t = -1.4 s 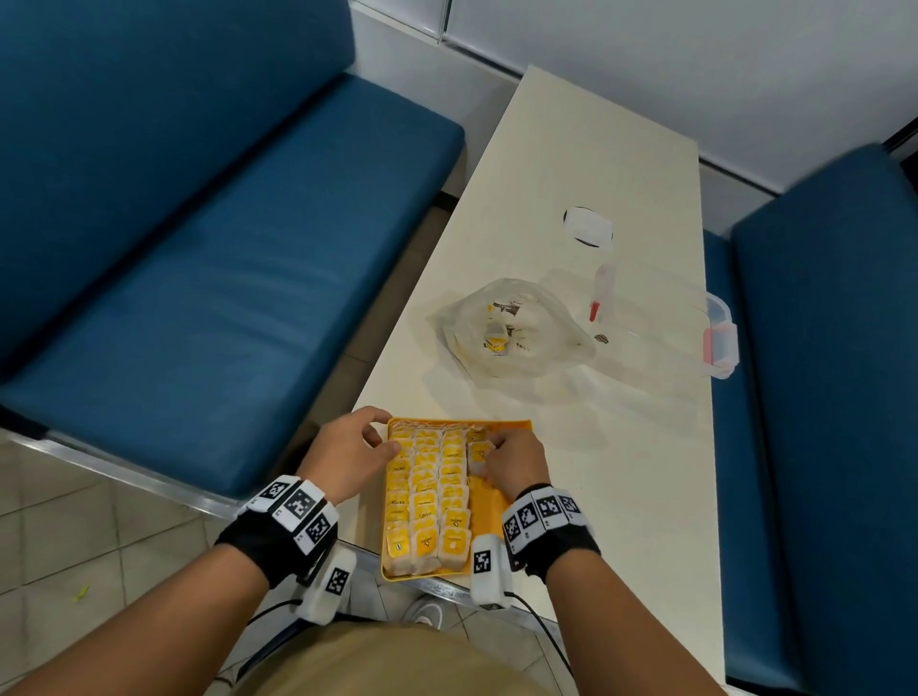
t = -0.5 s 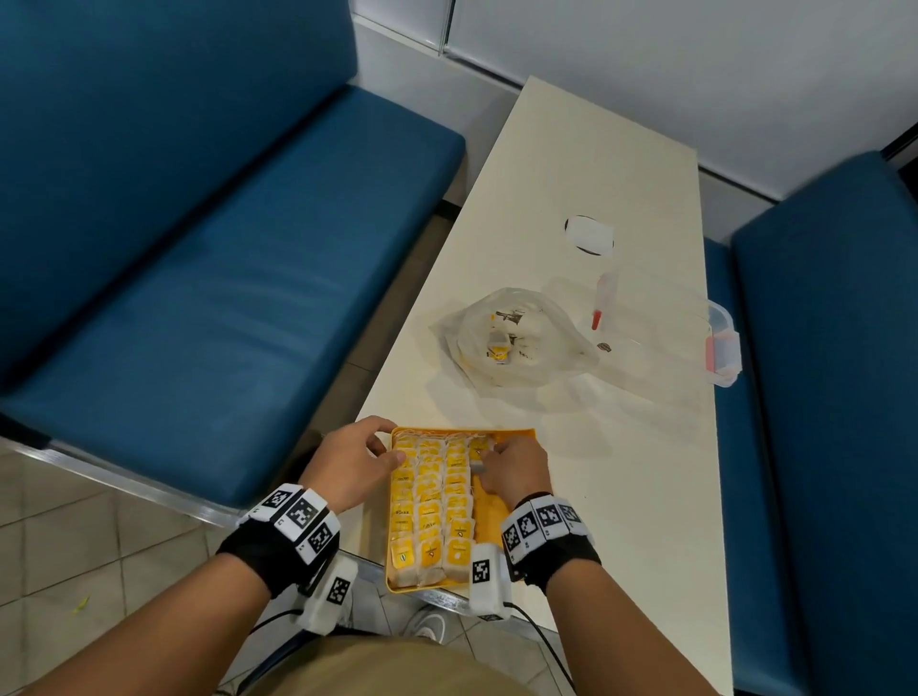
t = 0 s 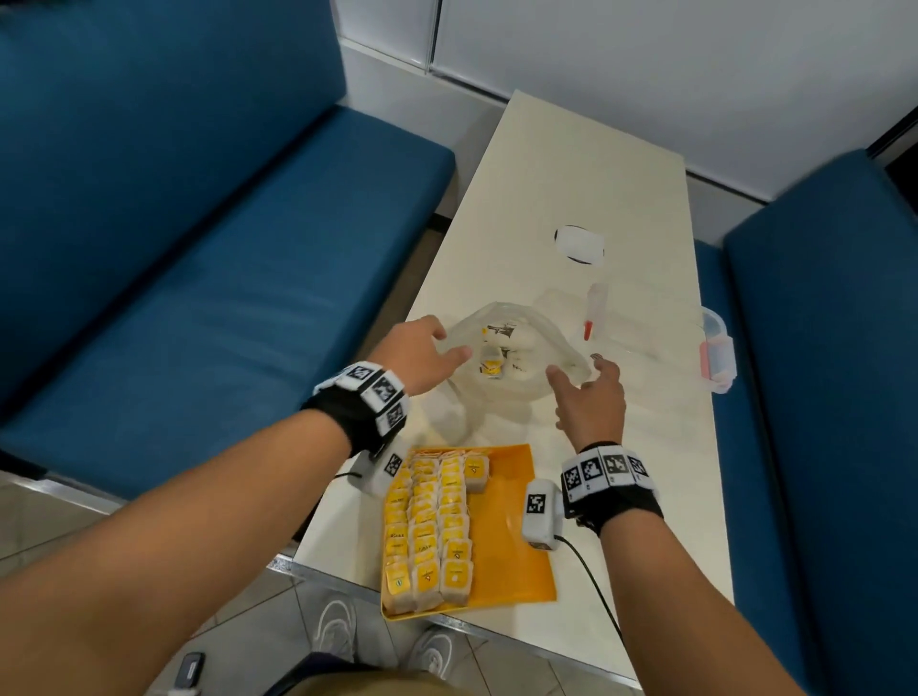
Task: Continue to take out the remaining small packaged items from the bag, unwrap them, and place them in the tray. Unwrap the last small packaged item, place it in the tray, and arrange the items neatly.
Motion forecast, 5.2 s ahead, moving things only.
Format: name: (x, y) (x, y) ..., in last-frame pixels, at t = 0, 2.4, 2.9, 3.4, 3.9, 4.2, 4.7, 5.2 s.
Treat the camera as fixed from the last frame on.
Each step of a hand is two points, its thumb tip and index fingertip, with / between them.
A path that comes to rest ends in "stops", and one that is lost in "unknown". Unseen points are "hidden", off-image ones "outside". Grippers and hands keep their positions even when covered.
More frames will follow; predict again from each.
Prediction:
translucent plastic bag: (509, 352) (490, 346) (488, 350) (492, 347) (509, 352) (509, 361) (510, 363) (498, 367)
bunch of yellow-tagged tea bags: (495, 357) (485, 358) (488, 365) (494, 360) (501, 343) (500, 347) (494, 361) (501, 390)
left hand: (472, 348)/(446, 338) (484, 358)/(479, 365) (480, 363)/(473, 365) (482, 360)/(478, 366) (484, 328)/(505, 324) (481, 323)/(502, 317) (477, 329)/(493, 334) (478, 386)/(490, 371)
right hand: (548, 365)/(586, 362) (548, 368)/(540, 359) (543, 372)/(534, 360) (555, 375)/(546, 363) (561, 375)/(554, 365) (560, 389)/(554, 380) (555, 391)/(550, 383) (536, 408)/(528, 391)

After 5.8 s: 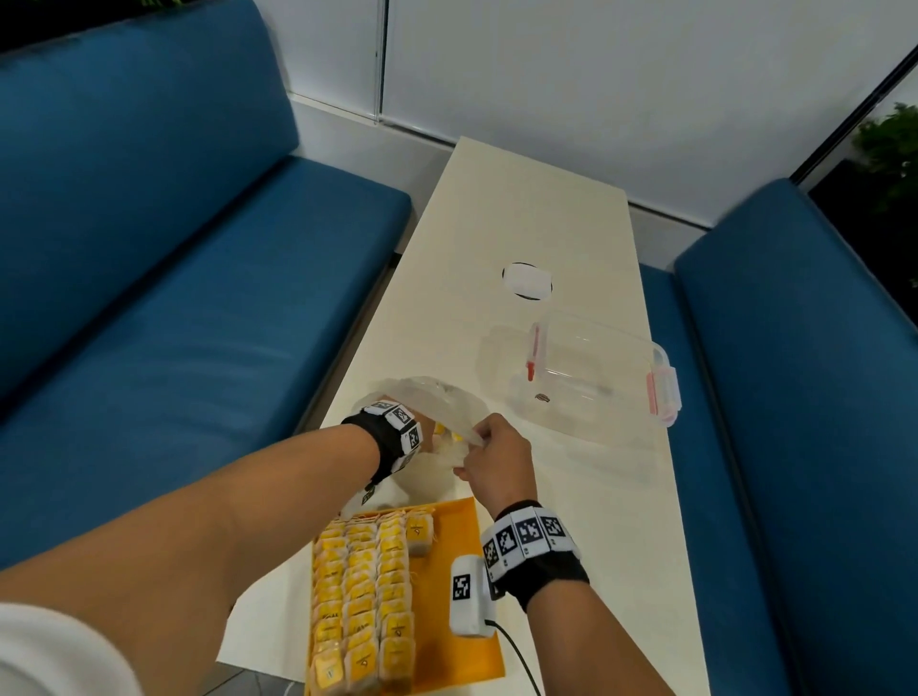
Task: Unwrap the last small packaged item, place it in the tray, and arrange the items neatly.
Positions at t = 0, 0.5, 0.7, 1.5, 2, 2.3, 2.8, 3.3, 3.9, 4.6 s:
bunch of yellow-tagged tea bags: (445, 435) (437, 432) (439, 430) (427, 397) (423, 389) (421, 389) (382, 454) (361, 487) (347, 520) (344, 503)
left hand: (429, 450)/(430, 428) (440, 443)/(428, 410) (441, 440)/(427, 420) (420, 378)/(410, 387) (424, 367)/(407, 376) (429, 370)/(429, 375) (390, 445)/(390, 442) (373, 434)/(387, 473) (364, 481)/(372, 506) (346, 467)/(371, 481)
right hand: (479, 458)/(469, 440) (482, 454)/(472, 436) (488, 452)/(477, 435) (486, 438)/(489, 422) (489, 415)/(508, 390) (436, 411)/(455, 355) (398, 461)/(398, 423) (376, 478)/(363, 448) (355, 513)/(371, 459) (372, 546)/(385, 519)

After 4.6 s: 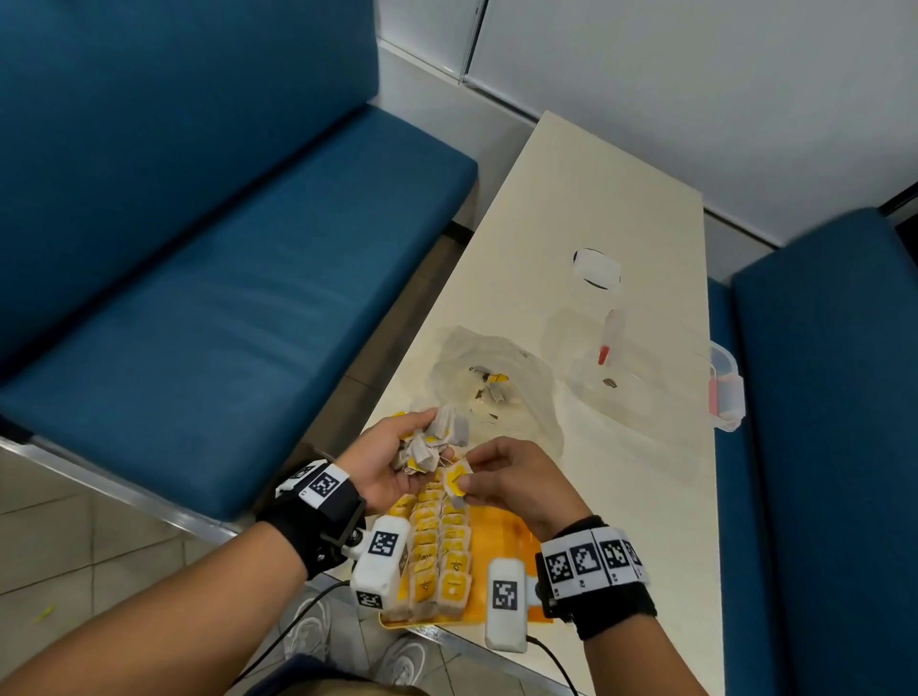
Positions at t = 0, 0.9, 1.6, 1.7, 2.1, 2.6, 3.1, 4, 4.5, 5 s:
bunch of yellow-tagged tea bags: (429, 443) (418, 445) (420, 448) (421, 446) (417, 444) (425, 448) (426, 447) (437, 432) (432, 426) (414, 414)
yellow-tagged tea bag: (456, 478) (498, 517) (479, 492) (478, 491) (476, 486) hidden hidden hidden hidden (476, 489)
yellow-tagged tea bag: hidden hidden hidden hidden hidden (437, 456) (451, 450) (482, 453) (485, 468) (496, 487)
left hand: (436, 412)/(454, 429) (426, 415)/(439, 423) (429, 419)/(442, 426) (429, 418)/(443, 426) (428, 416)/(439, 425) (442, 417)/(454, 425) (436, 415)/(451, 423) (442, 404)/(452, 414) (438, 397)/(449, 408) (420, 387)/(433, 392)
right hand: (458, 486)/(467, 465) (525, 511)/(508, 505) (499, 491)/(491, 488) (497, 489)/(488, 482) (491, 483)/(490, 486) (444, 468)/(456, 448) (451, 455)/(457, 442) (461, 452)/(467, 414) (475, 459)/(471, 458) (505, 487)/(504, 483)

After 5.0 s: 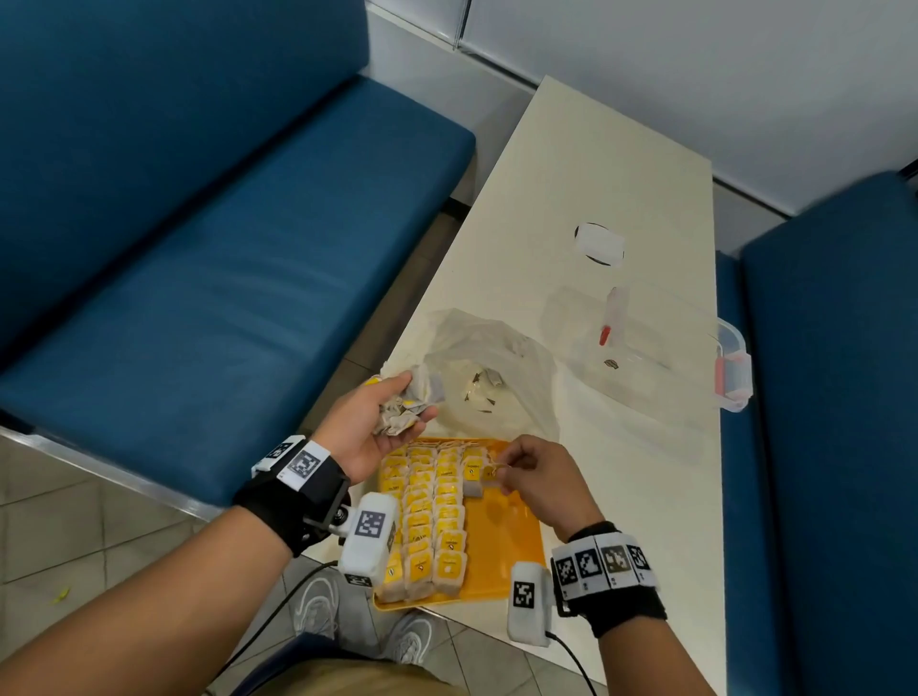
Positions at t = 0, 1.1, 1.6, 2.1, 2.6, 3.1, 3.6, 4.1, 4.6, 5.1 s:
bunch of yellow-tagged tea bags: (406, 402) (419, 427) (429, 436) (424, 440) (419, 435) (419, 438) (415, 444) (411, 437) (408, 435) (418, 435)
yellow-tagged tea bag: (492, 475) (473, 483) stops
yellow-tagged tea bag: hidden hidden hidden hidden hidden hidden hidden (429, 419) (483, 435) (490, 507)
left hand: (411, 374)/(425, 378) (430, 399)/(440, 404) (450, 416)/(461, 417) (423, 388)/(460, 416) (386, 371)/(456, 403) (442, 424)/(453, 409) (410, 373)/(461, 426) (427, 396)/(451, 413) (419, 403)/(437, 404) (426, 404)/(445, 404)
right hand: (502, 474)/(501, 469) (489, 481)/(479, 474) (449, 426)/(453, 393) (452, 419)/(446, 404) (426, 430)/(440, 394) (434, 417)/(441, 405) (430, 438)/(409, 406) (439, 428)/(444, 421) (493, 435)/(498, 432) (503, 491)/(498, 489)

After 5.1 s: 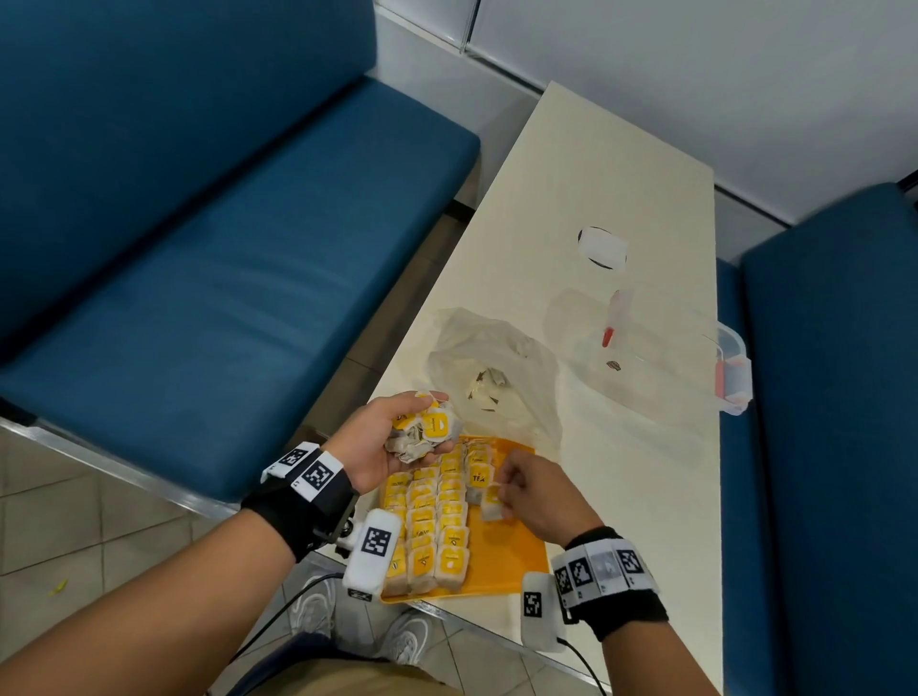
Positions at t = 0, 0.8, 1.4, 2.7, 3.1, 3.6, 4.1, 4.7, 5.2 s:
bunch of yellow-tagged tea bags: (423, 431) (424, 434) (424, 431) (424, 437) (418, 450) (419, 438) (412, 440) stops
yellow-tagged tea bag: (493, 502) (473, 488) (475, 496) stops
yellow-tagged tea bag: hidden hidden hidden hidden hidden (450, 437) (470, 457) (480, 488) (452, 559)
left hand: (433, 400)/(450, 400) (436, 407)/(452, 406) (435, 405)/(450, 405) (430, 389)/(462, 416) (439, 415)/(456, 432) (430, 413)/(443, 418) (427, 416)/(436, 416) stops
right hand: (506, 488)/(501, 486) (484, 481)/(482, 477) (461, 575)/(476, 564) (480, 449)/(480, 443) (445, 449)/(441, 433) (464, 445)/(476, 439) (488, 460)/(487, 454) (493, 489)/(496, 483) (462, 560)/(450, 554)

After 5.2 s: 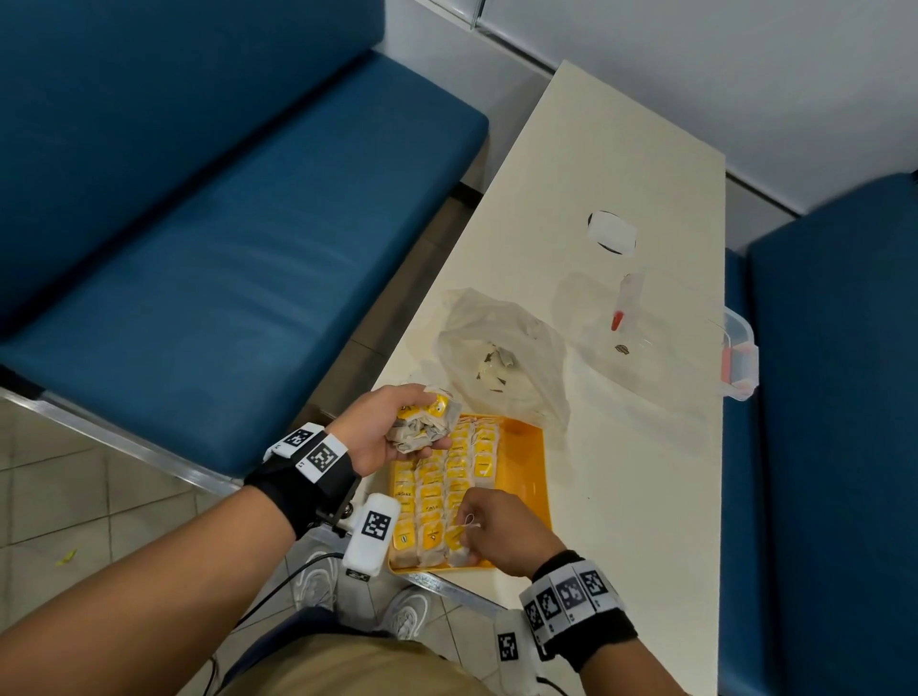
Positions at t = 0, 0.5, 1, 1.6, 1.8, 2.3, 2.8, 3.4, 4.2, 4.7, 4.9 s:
bunch of yellow-tagged tea bags: (423, 420) (423, 422) (423, 427) (434, 435) (430, 440) (433, 428) (419, 416) (422, 419) (418, 422) (421, 433) (416, 432)
yellow-tagged tea bag: hidden hidden hidden hidden hidden (460, 420) (503, 434) (485, 494) stops
left hand: (437, 400)/(444, 398) (437, 399)/(443, 399) (437, 404)/(445, 402) (451, 396)/(466, 423) (456, 400)/(472, 421) (460, 438)/(461, 420) (453, 409)/(451, 399) (447, 417)/(448, 405) (435, 390)/(448, 394) (439, 394)/(463, 404) (437, 397)/(456, 407)
right hand: (470, 535)/(458, 529) (459, 560)/(471, 514) (461, 547)/(470, 523) (459, 425)/(454, 380) (451, 421)/(451, 400) (461, 422)/(468, 412) (511, 435)/(519, 434) (500, 485)/(495, 477) (488, 454)/(491, 443) (448, 434)/(441, 407) (455, 425)/(461, 418)

